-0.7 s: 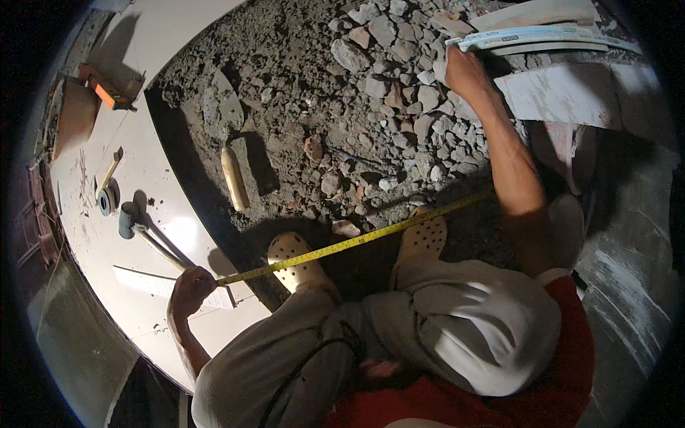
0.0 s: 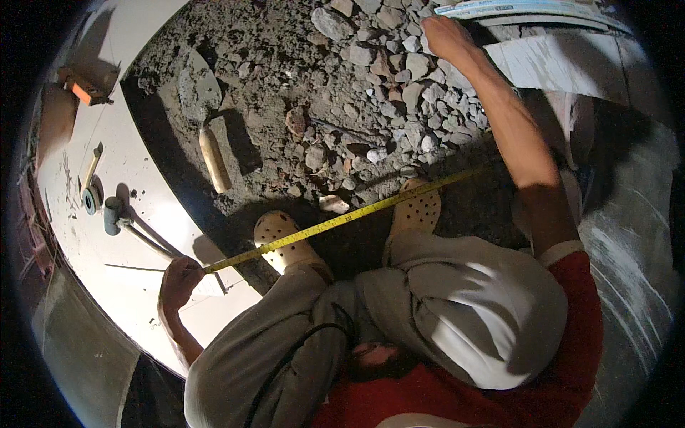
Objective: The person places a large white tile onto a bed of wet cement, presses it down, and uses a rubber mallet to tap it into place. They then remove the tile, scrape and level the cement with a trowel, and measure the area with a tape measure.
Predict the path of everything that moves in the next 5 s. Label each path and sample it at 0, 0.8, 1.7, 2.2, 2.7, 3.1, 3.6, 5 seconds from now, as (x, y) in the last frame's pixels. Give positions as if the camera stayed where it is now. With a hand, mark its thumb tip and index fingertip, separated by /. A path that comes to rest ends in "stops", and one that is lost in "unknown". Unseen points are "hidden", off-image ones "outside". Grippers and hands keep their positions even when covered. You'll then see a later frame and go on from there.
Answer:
yellow tape measure: (326, 226) (301, 241) (339, 258) (324, 259) (342, 263) (342, 262) (338, 265) (343, 264)
tile strip with blue printed edge: (530, 9) outside stops
left hand: (202, 273)/(198, 272) (236, 281)/(234, 281) (237, 269)/(237, 270) (255, 273)/(254, 272) stops
right hand: (433, 34)/(427, 29) (426, 192)/(425, 188) (354, 86)/(362, 82) (377, 65)/(377, 48) (333, 172)/(323, 156) (430, 116)/(437, 97) (363, 188)/(358, 175) (412, 20)/(413, 15)

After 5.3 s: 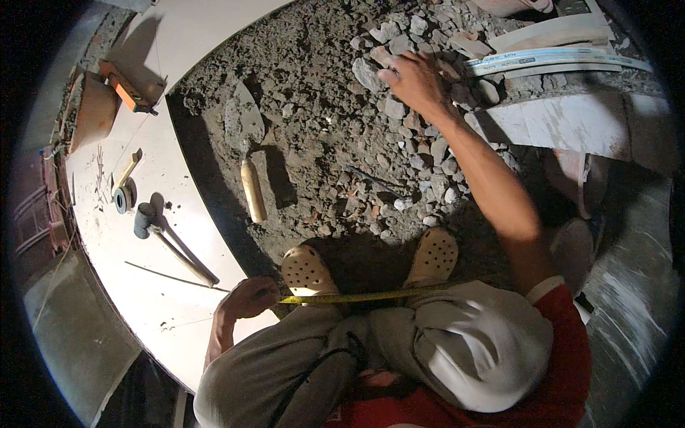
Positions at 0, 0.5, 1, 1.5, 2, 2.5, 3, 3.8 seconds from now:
yellow tape measure: (359, 297) (356, 297) (342, 300) (350, 297) (349, 297) (335, 264) (330, 256) hidden
left hand: (277, 298)/(276, 295) (275, 301)/(276, 297) (273, 302)/(274, 299) (272, 302)/(273, 296) (274, 301)/(274, 298) (263, 277)/(263, 274) (248, 267)/(245, 257) (215, 268)/(208, 257)
right hand: (384, 75)/(388, 60) (362, 86)/(378, 59) (362, 47)/(362, 36) (378, 46)/(382, 30) (370, 46)/(370, 32) (384, 230)/(371, 202) (430, 241)/(431, 236) (248, 203)/(273, 193)

